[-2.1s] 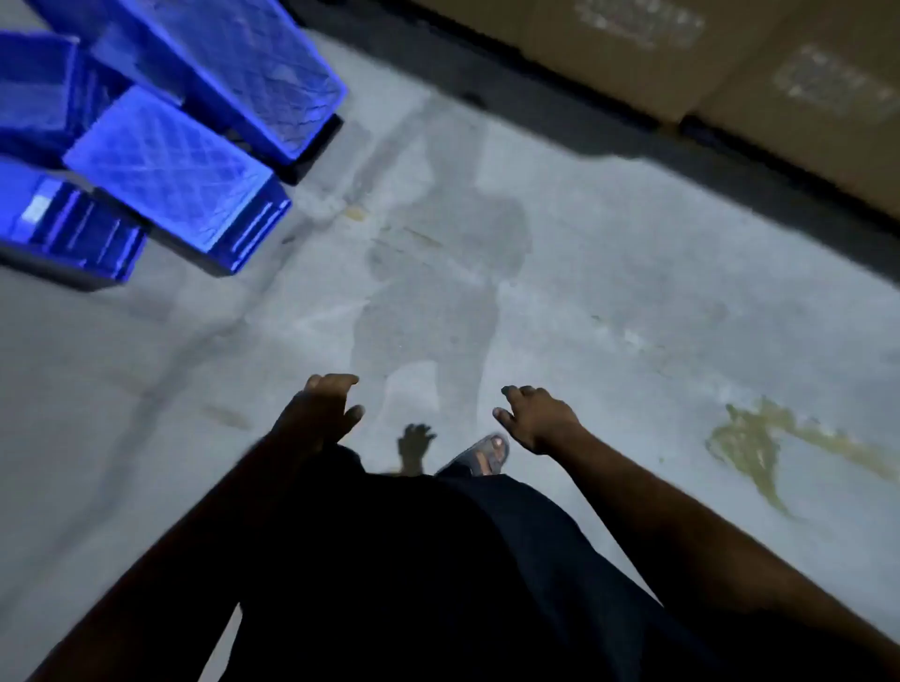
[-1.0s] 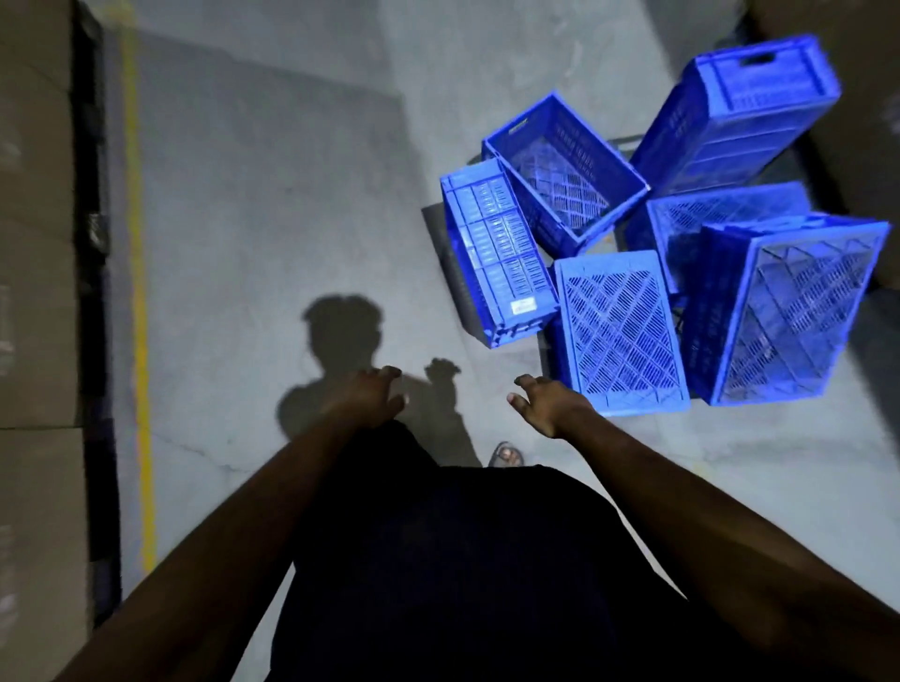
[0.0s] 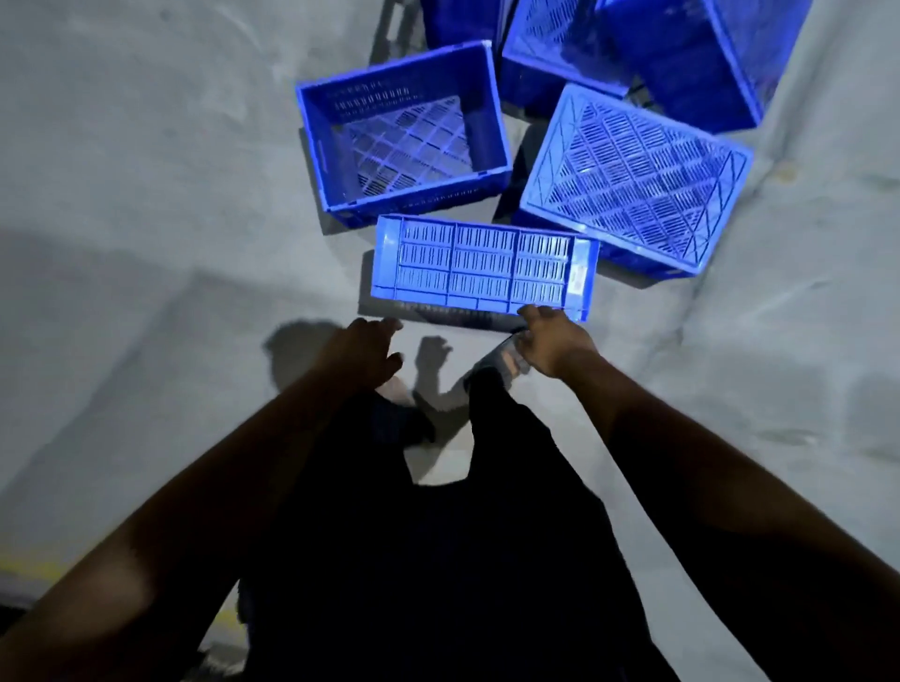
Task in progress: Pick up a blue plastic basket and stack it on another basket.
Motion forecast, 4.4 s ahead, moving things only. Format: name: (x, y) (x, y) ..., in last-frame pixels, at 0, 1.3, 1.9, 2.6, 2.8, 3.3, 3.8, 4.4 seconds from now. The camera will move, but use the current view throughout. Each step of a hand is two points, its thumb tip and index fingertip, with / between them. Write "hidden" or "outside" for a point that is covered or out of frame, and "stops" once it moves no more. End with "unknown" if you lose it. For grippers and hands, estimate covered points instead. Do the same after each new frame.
blue perforated plastic basket: (485, 267) (511, 367) (497, 380) (499, 372) (501, 373) (516, 428) (629, 624) outside
left hand: (401, 356)/(394, 325) (500, 304)/(512, 304) (545, 322)/(557, 327) (507, 304)/(500, 288) (517, 297)/(505, 306) (588, 306)/(557, 349) (858, 542)/(762, 510) outside
right hand: (519, 338)/(525, 317) (554, 367)/(555, 355) (555, 392)/(567, 383) (528, 464)/(524, 472) (551, 472)/(525, 458) (576, 610)/(537, 573) outside outside

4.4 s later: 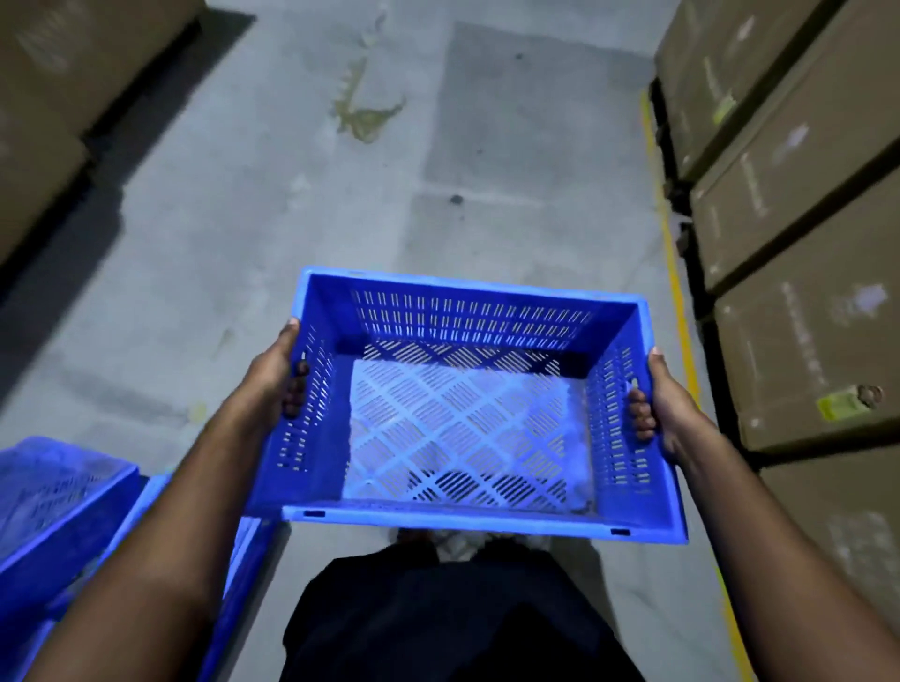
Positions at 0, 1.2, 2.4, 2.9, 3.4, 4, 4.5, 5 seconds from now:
blue perforated plastic basket: (468, 408) (228, 67) (174, 183) (175, 192) stops
left hand: (298, 315)/(296, 368) outside/(99, 28) (123, 175)/(124, 187) (133, 185)/(126, 190) (156, 73)/(144, 88) (311, 165)/(311, 191) (378, 299)/(399, 331) (382, 593)/(406, 628)
right hand: (653, 344)/(645, 397) outside (167, 109)/(173, 117) (172, 121)/(172, 124) (164, 25)/(156, 37) (247, 132)/(231, 153) (301, 311)/(288, 342) (275, 569)/(257, 600)

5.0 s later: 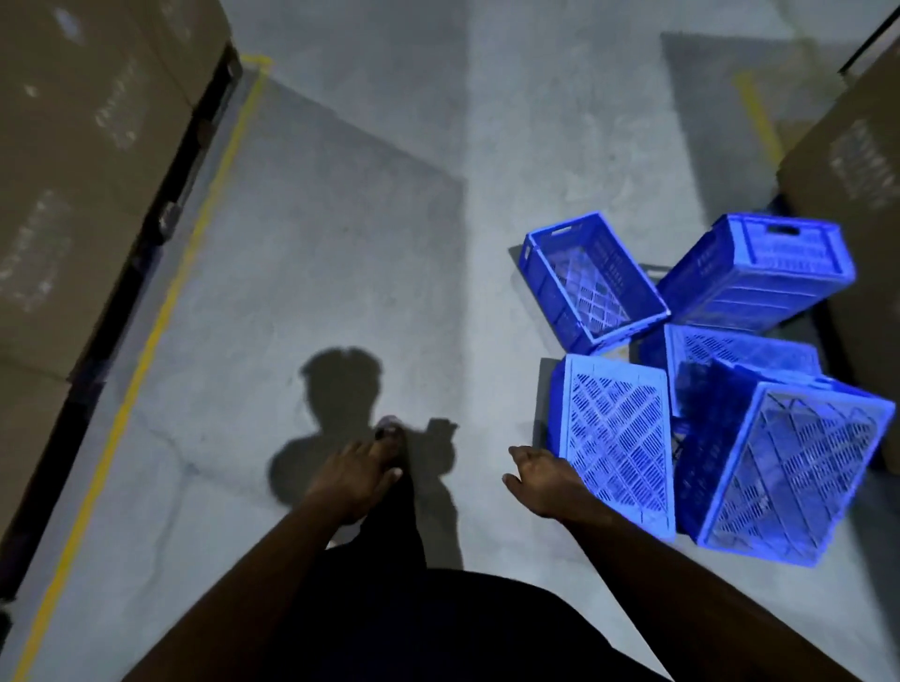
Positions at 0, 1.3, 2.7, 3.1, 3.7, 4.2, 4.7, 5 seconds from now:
blue perforated basket with white corner mark: (591, 281) (591, 281) (618, 176) (613, 110) (467, 197) (364, 312) (347, 629) outside
left hand: (401, 467)/(386, 440) (566, 135)/(568, 145) unknown
right hand: (508, 475)/(517, 449) (584, 196)/(600, 212) (716, 212)/(680, 217) (681, 138)/(638, 170) (364, 229)/(354, 236) (171, 336)/(202, 308) outside/(103, 624) outside

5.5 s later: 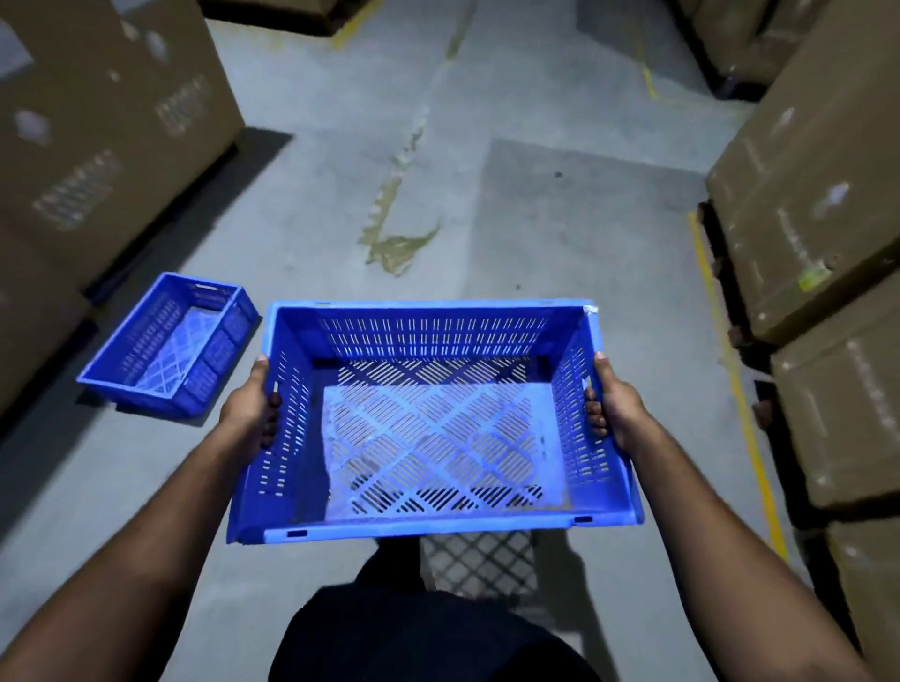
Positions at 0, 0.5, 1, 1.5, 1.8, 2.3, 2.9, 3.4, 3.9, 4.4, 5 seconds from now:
blue perforated basket with white corner mark: (433, 419) (306, 221) (199, 174) (99, 199) (103, 262) (109, 292) (118, 295) (134, 295) stops
left hand: (266, 350)/(273, 399) (150, 208)/(172, 242) (55, 220)/(103, 242) outside/(33, 274) (38, 327)/(49, 333) (64, 349)/(54, 358) (144, 339)/(103, 347) (141, 337)/(92, 353) (152, 345)/(107, 350) (162, 335)/(120, 336) (154, 334)/(116, 340)
right hand: (594, 352)/(593, 394) (407, 152)/(416, 182) (240, 94)/(260, 114) (131, 135)/(156, 154) (142, 212)/(155, 222) (147, 247)/(149, 247) (180, 277)/(166, 262) (186, 273)/(173, 256) (197, 275)/(185, 257) (196, 283)/(178, 272) (191, 283)/(172, 272)

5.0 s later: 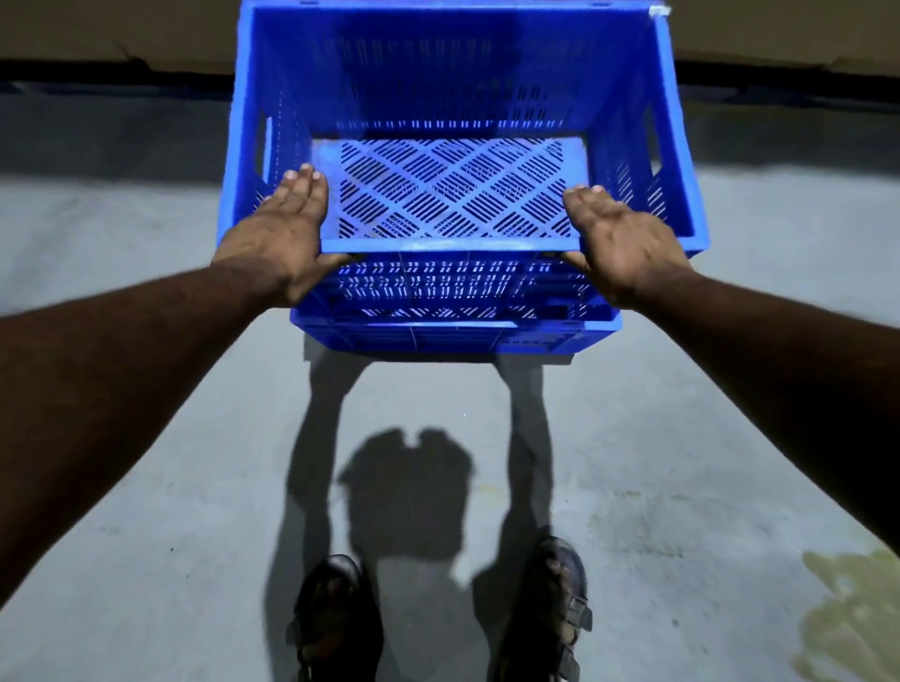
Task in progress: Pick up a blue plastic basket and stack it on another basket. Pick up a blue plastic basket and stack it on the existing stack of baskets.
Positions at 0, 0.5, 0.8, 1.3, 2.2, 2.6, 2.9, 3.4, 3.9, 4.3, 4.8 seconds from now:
blue perforated basket with white corner mark: (458, 155) (442, 159) (460, 174) (470, 166) (484, 150) (483, 154) (485, 156) (482, 160) (482, 160) hidden hidden
left hand: (355, 250)/(315, 174) (336, 263)/(304, 192) (349, 274)/(320, 199) (353, 269)/(330, 197) (387, 253)/(347, 197) (378, 257)/(343, 205) (376, 262)/(341, 207) (227, 490)/(218, 407) unknown
right hand: (554, 250)/(574, 187) (545, 254)/(576, 203) (561, 276)/(590, 247) (568, 275)/(593, 240) (583, 253)/(611, 225) (584, 264)/(619, 246) (576, 272)/(616, 257) (514, 416)/(527, 346) unknown

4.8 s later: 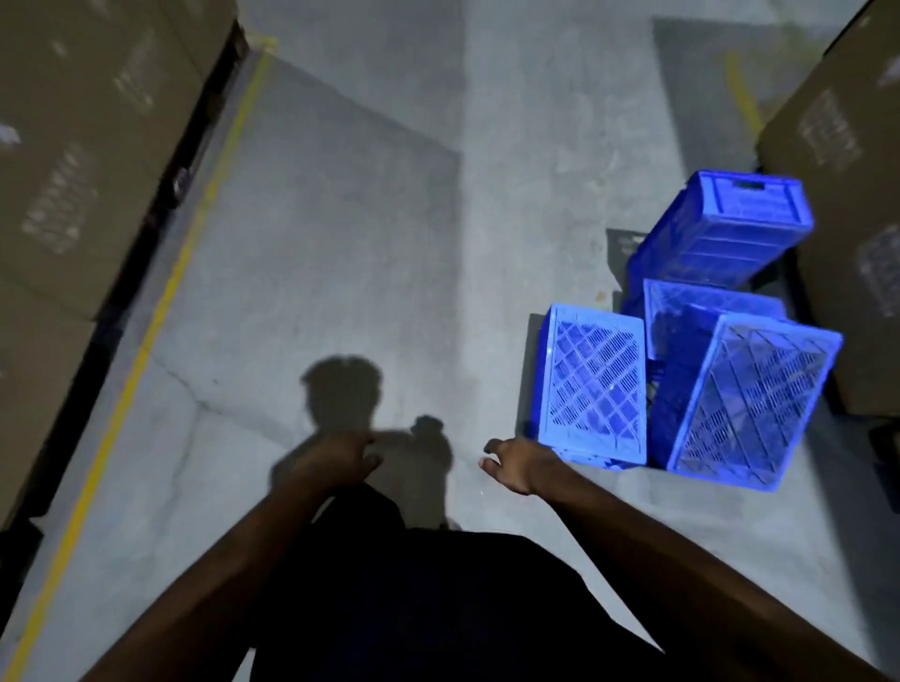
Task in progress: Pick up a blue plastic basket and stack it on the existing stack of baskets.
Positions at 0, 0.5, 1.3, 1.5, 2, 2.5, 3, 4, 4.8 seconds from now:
blue basket with solid bottom: (720, 232) (720, 232) (720, 232) (720, 232) (720, 232) (723, 228) (678, 176) (632, 198) (650, 82)
left hand: (379, 457)/(369, 442) (396, 220)/(381, 225) (586, 55)/(583, 66) (627, 37)/(624, 47) (707, 50)/(704, 59) (752, 57)/(742, 70) (750, 96)/(746, 116) (731, 176)/(707, 175) (786, 40)/(778, 36)
right hand: (483, 459)/(491, 451) (492, 243)/(502, 252) (637, 113)/(639, 131) (677, 87)/(669, 112) (742, 143)/(744, 158) (752, 164)/(751, 180) (682, 163)/(665, 168) (613, 179)/(601, 187) (588, 0)/outside

